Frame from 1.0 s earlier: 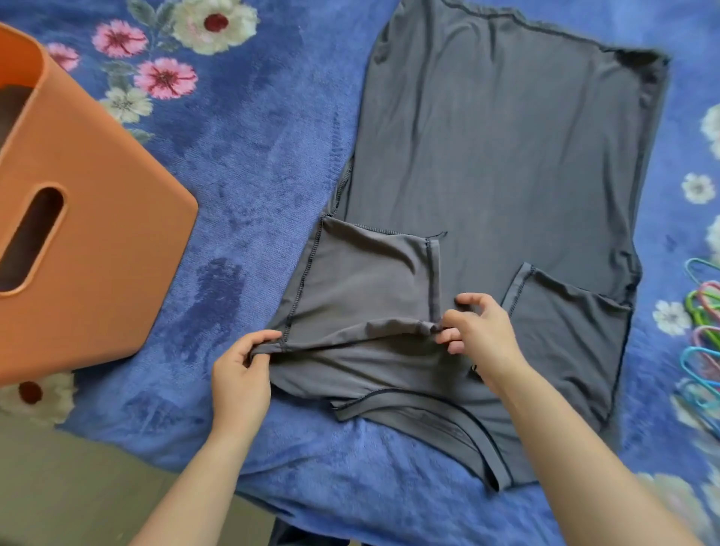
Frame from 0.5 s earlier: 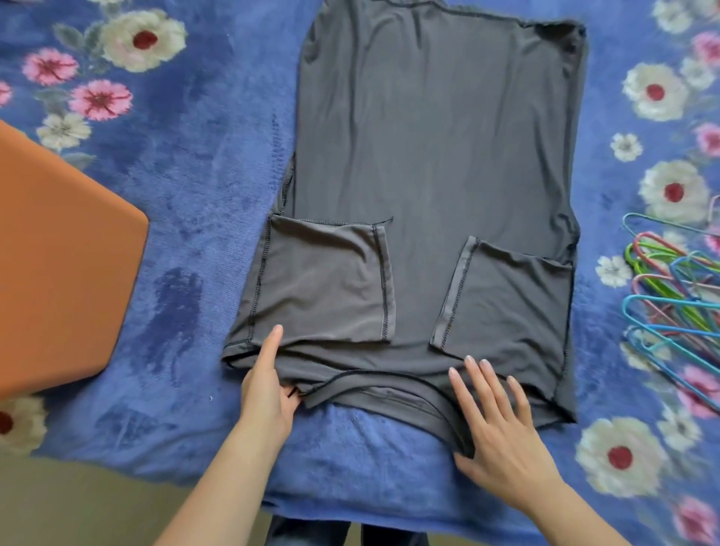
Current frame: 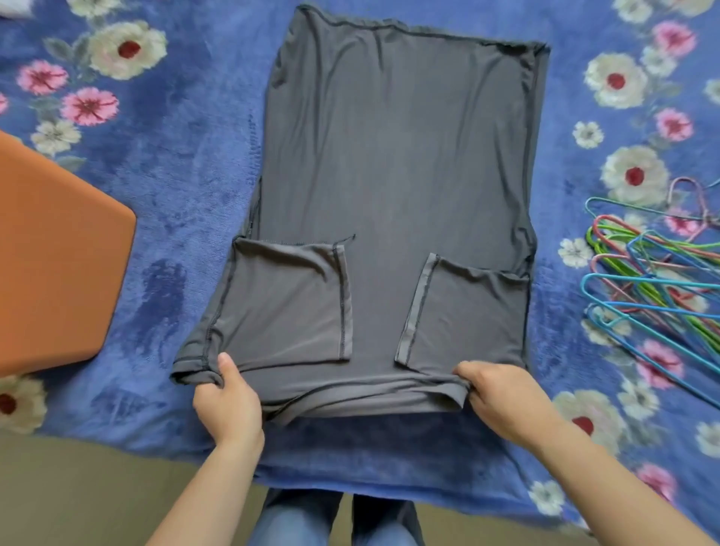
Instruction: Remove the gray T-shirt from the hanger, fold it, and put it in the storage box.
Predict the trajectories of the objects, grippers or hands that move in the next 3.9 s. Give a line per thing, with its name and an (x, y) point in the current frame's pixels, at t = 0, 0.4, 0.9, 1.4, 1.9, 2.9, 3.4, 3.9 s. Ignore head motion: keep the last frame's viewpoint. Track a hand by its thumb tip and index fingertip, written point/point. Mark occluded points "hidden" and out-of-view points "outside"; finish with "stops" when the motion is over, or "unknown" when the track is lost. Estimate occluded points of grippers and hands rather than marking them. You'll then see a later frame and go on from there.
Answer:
gray T-shirt: (388, 220) (381, 256) (400, 195) (402, 160) (394, 162) (361, 309) (352, 306) (360, 301)
left hand: (217, 355)/(232, 373) (237, 406)/(225, 428) (268, 170)/(254, 177) (324, 91)/(307, 75) (251, 179)/(247, 196) (215, 342)/(184, 327) (497, 439)/(487, 364) (460, 410)/(483, 360)
right hand: (476, 388)/(467, 388) (480, 460)/(474, 454) (522, 209)/(529, 220) (484, 113)/(498, 91) (514, 201)/(530, 216) (515, 369)/(528, 377) (503, 238)/(529, 263) (494, 228)/(507, 220)

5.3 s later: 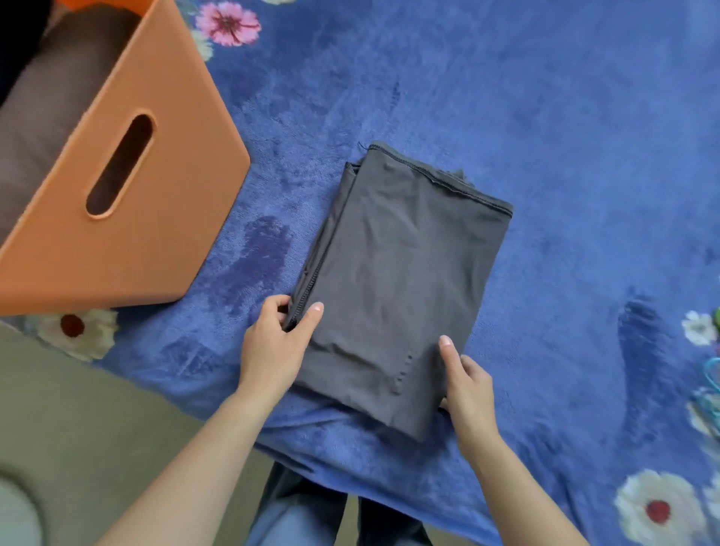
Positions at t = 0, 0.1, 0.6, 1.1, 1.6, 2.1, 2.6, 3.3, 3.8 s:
gray T-shirt: (396, 287) (394, 289) (406, 334) (414, 267) (409, 273) (401, 301) (35, 183) outside (40, 143)
left hand: (316, 303)/(297, 302) (320, 296)/(300, 301) (322, 340)/(303, 295) (342, 248)/(329, 260) (323, 250)/(314, 253) (325, 230)/(335, 244) unknown
right hand: (440, 338)/(463, 378) (437, 340)/(444, 377) (484, 382)/(482, 348) (479, 292)/(483, 308) (497, 277)/(493, 297) (483, 268)/(473, 292) outside/(370, 102) outside (30, 118)/(37, 34)

